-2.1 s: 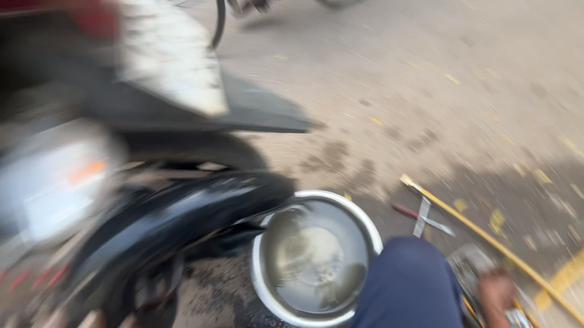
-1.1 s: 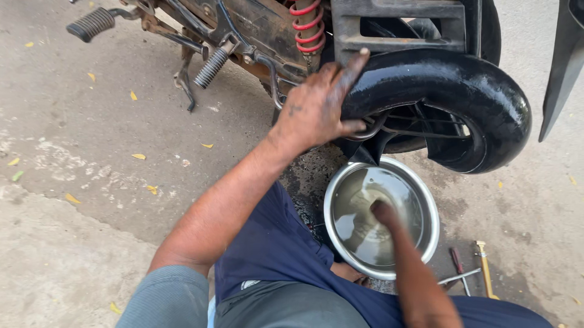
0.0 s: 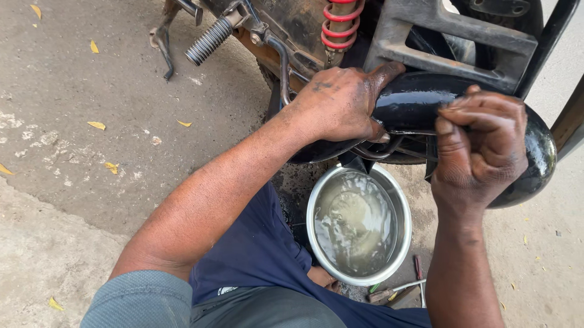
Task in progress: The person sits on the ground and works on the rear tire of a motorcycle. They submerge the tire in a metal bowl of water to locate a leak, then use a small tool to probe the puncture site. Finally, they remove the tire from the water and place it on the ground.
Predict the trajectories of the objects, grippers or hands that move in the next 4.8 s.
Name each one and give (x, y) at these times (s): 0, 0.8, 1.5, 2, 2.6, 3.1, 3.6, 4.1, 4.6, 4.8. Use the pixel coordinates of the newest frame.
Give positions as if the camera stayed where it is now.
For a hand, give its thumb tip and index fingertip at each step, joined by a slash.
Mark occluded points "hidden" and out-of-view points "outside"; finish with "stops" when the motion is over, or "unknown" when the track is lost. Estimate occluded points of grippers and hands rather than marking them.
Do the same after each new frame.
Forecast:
black rubber inner tube: (424, 102) (451, 102) (450, 100) (446, 101) (406, 226) (354, 261) (331, 256) (362, 258) (349, 261) (335, 250)
left hand: (381, 138)/(396, 62) (377, 147)/(397, 69) (371, 146)/(397, 69) (373, 145)/(400, 69) (331, 222)/(368, 176) (310, 179)/(302, 159) (308, 78)/(295, 66) (310, 102)/(299, 92) (304, 88)/(294, 70) (304, 91)/(295, 80)
right hand: (441, 108)/(448, 119) (397, 127)/(411, 139) (385, 120)/(401, 129) (385, 127)/(399, 135) (510, 238)/(490, 220) (430, 223)/(430, 215) (383, 183)/(401, 178) (411, 165)/(439, 143) (393, 214)/(427, 211) (389, 189)/(407, 185)

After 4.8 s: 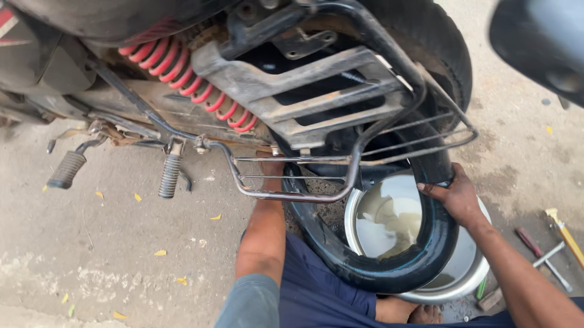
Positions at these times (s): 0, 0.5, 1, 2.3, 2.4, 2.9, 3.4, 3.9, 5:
black rubber inner tube: (397, 273) (425, 287) (368, 271) (404, 220) (404, 218) (402, 213) stops
left hand: (289, 138)/(278, 133) (303, 165)/(287, 159) (311, 190)/(273, 189) (373, 223)/(390, 223) (374, 224)/(389, 221) (365, 228)/(384, 222) stops
right hand: (419, 184)/(443, 165) (437, 158)/(473, 116) (446, 281)/(429, 249) (445, 209)/(441, 201) (438, 207)/(436, 199) (440, 210)/(433, 199) stops

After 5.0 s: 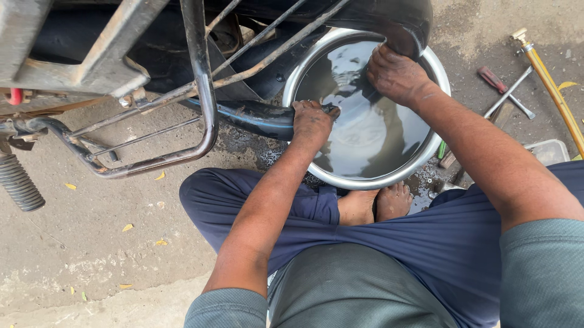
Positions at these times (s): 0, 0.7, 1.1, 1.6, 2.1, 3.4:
black rubber inner tube: (353, 98) (357, 102) (355, 127) (329, 175) (400, 131) (396, 165)
left hand: (317, 129)/(337, 112) (322, 118)/(342, 107) (296, 97)/(251, 76) (238, 108)/(246, 89) (173, 44)/(161, 32) (166, 44)/(135, 37)
right hand: (388, 80)/(376, 70) (387, 77)/(383, 66) (427, 102)/(414, 83) (409, 160)/(408, 143) (384, 79)/(425, 2) outside

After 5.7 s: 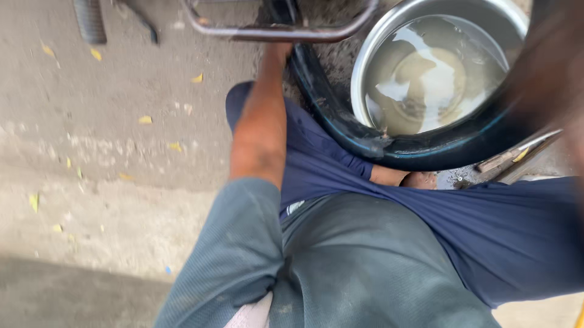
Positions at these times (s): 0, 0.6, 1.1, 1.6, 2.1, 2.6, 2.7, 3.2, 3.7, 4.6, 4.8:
black rubber inner tube: (420, 152) (420, 83) (438, 79) (430, 78) (433, 74) (432, 73) (431, 71) (433, 72) (433, 73) (430, 71) (432, 68)
left hand: (310, 14)/(282, 13) (359, 51)/(334, 47) (380, 97)/(413, 77) (382, 84)/(402, 76) (378, 90)/(399, 78) (395, 81)/(397, 67) (390, 82)/(392, 72) (378, 85)/(394, 76) (384, 81)/(396, 74) stops

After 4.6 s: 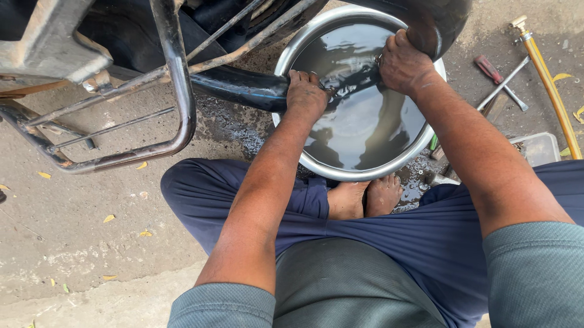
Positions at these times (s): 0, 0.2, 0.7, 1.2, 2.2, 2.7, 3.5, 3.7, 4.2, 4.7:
black rubber inner tube: (351, 85) (353, 81) (350, 79) (352, 75) (333, 166) (353, 173) (378, 136) (362, 164) (346, 151) (352, 79)
left hand: (311, 109)/(324, 100) (311, 108)/(324, 100) (308, 102)/(328, 95) (316, 98)/(330, 88) (208, 75)/(184, 81) (159, 30)/(143, 24) (195, 47)/(177, 32) (206, 65)/(190, 56) (244, 81)/(243, 84) (311, 83)/(301, 61)
right hand: (387, 73)/(397, 60) (387, 72)/(396, 60) (387, 72)/(395, 59) (392, 78)/(401, 61) (374, 159)/(380, 132) (369, 46)/outside (312, 16)/outside (329, 44)/outside (401, 155)/(389, 132) (414, 64)/(400, 44)

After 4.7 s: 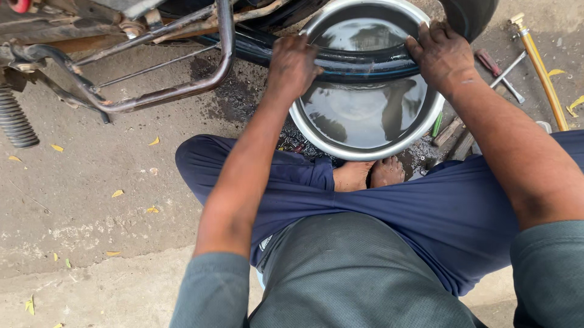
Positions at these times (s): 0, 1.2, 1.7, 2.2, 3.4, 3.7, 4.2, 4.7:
left hand: (322, 67)/(313, 46) (315, 50)/(312, 44) stops
right hand: (419, 53)/(407, 34) (397, 65)/(389, 42) (396, 66)/(389, 43) stops

